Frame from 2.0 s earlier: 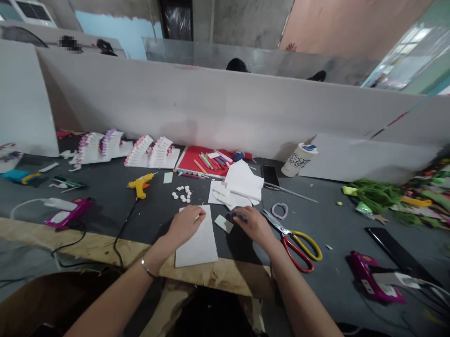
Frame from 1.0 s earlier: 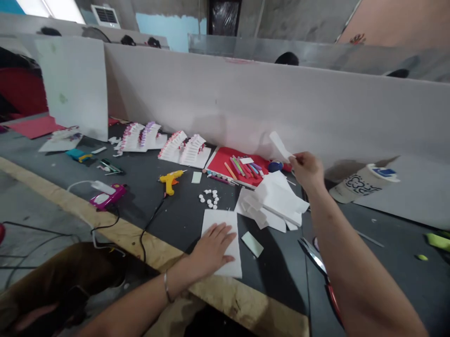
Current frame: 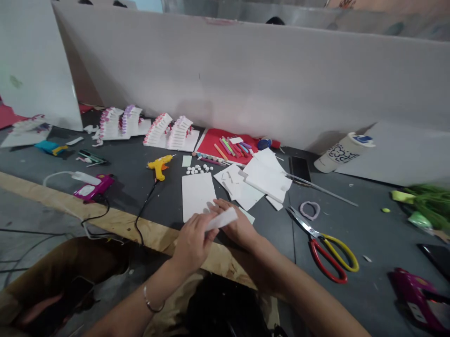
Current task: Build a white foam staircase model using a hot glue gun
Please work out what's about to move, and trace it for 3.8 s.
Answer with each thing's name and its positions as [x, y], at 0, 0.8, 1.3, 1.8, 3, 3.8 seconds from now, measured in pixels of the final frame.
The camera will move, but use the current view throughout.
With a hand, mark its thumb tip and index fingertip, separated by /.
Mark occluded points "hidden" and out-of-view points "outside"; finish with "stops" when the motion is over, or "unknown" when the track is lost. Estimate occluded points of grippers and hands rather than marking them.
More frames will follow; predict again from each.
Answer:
white paper strip: [221, 220] [232, 227] [234, 226] [235, 231] [237, 234] [240, 231]
small pale green foam rectangle: [247, 216] [283, 220] stops
left hand: [216, 228]/[215, 215] [218, 228]/[223, 223] [222, 226]/[224, 223] [229, 230]/[231, 231] [226, 228]/[228, 232] [220, 228]/[224, 230]
right hand: [218, 220]/[211, 210] [245, 242]/[239, 234] [239, 227]/[239, 223] [245, 230]/[240, 228] [253, 234]/[249, 236] [260, 236]/[252, 238]

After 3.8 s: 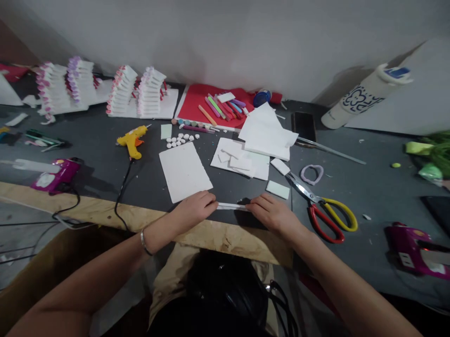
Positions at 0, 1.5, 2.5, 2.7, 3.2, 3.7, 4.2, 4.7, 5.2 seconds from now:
white paper strip: [231, 206] [230, 189] [230, 188] [230, 189] [231, 189] [230, 190] [231, 189] [231, 191] [228, 193]
left hand: [210, 206]/[214, 207] [210, 187]/[210, 190] [211, 184]/[212, 185] [210, 185]/[210, 188] [208, 191]/[210, 193] [210, 184]/[211, 187] [213, 186]/[213, 187] [211, 189]/[212, 192] [209, 189]/[210, 191]
right hand: [252, 210]/[245, 211] [250, 196]/[245, 195] [252, 190]/[248, 190] [251, 190]/[248, 194] [251, 198]/[244, 195] [250, 190]/[247, 191] [252, 192]/[249, 193] [250, 193]/[248, 197] [250, 194]/[247, 196]

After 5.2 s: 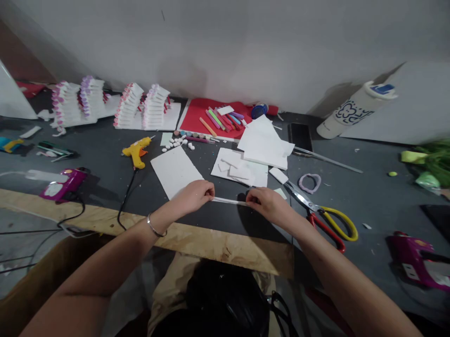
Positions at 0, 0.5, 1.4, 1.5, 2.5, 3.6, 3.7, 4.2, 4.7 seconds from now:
white paper strip: [229, 201] [229, 201] [229, 201] [230, 199] [236, 191] [229, 191] stops
left hand: [210, 197]/[211, 199] [207, 202]/[209, 205] [205, 199]/[209, 202] [207, 198]/[211, 200] [219, 204]/[219, 207] [229, 189]/[224, 193] [230, 189]/[223, 194] [229, 189]/[224, 189] [229, 191]/[228, 193]
right hand: [250, 202]/[248, 205] [253, 211]/[244, 209] [251, 204]/[247, 208] [253, 201]/[247, 202] [256, 178]/[256, 182] [229, 193]/[228, 201] [228, 195]/[227, 202] [227, 198]/[226, 204] [230, 198]/[225, 199]

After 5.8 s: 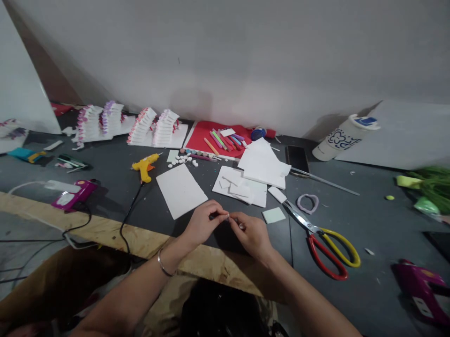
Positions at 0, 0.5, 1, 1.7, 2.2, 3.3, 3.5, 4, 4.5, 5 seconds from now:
white paper strip: [229, 216] [228, 213] [232, 213] [228, 214] [234, 213] [235, 214] [233, 215] [232, 212] [236, 207] [239, 207]
left hand: [226, 215]/[227, 218] [224, 212]/[227, 213] [227, 215]/[233, 215] [226, 212]/[225, 215] [229, 217]/[234, 216] [229, 217]/[234, 212] [229, 214]/[231, 218] [228, 212]/[232, 211] [231, 207]/[235, 206] [235, 210]/[239, 209]
right hand: [231, 219]/[225, 220] [230, 218]/[228, 221] [232, 215]/[228, 219] [231, 218]/[228, 221] [234, 215]/[230, 218] [236, 216]/[231, 219] [235, 219]/[230, 221] [235, 216]/[232, 220] [239, 211]/[234, 212] [240, 210]/[237, 213]

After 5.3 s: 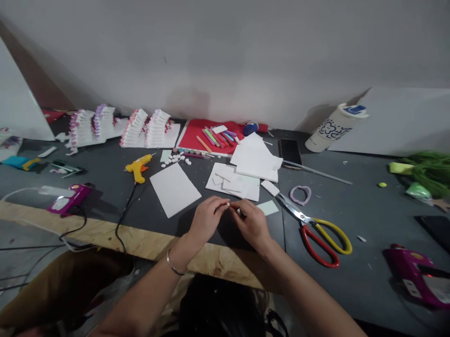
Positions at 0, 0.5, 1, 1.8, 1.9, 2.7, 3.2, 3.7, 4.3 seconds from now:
right hand: [232, 208]/[226, 209] [232, 208]/[227, 210] [234, 206]/[230, 209] [241, 205]/[237, 194] [231, 209]/[225, 207] [232, 211]/[225, 213] [229, 212]/[225, 215] [234, 208]/[229, 211] [230, 213]/[225, 217]

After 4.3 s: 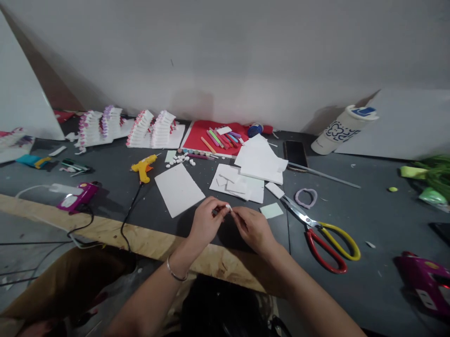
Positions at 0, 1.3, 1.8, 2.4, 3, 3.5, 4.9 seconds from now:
white paper strip: [229, 208] [226, 218] [214, 221] [218, 218] [219, 221] [229, 219] [221, 222]
left hand: [227, 208]/[229, 209] [222, 222]/[224, 224] [214, 222]/[217, 221] [222, 225]/[222, 218] [216, 221]/[219, 223] [222, 223]/[224, 221] [221, 224]/[221, 223]
right hand: [233, 214]/[228, 217] [225, 219]/[222, 227] [215, 220]/[223, 232] [217, 218]/[223, 228] [219, 219]/[224, 228] [221, 218]/[224, 224] [220, 222]/[224, 229]

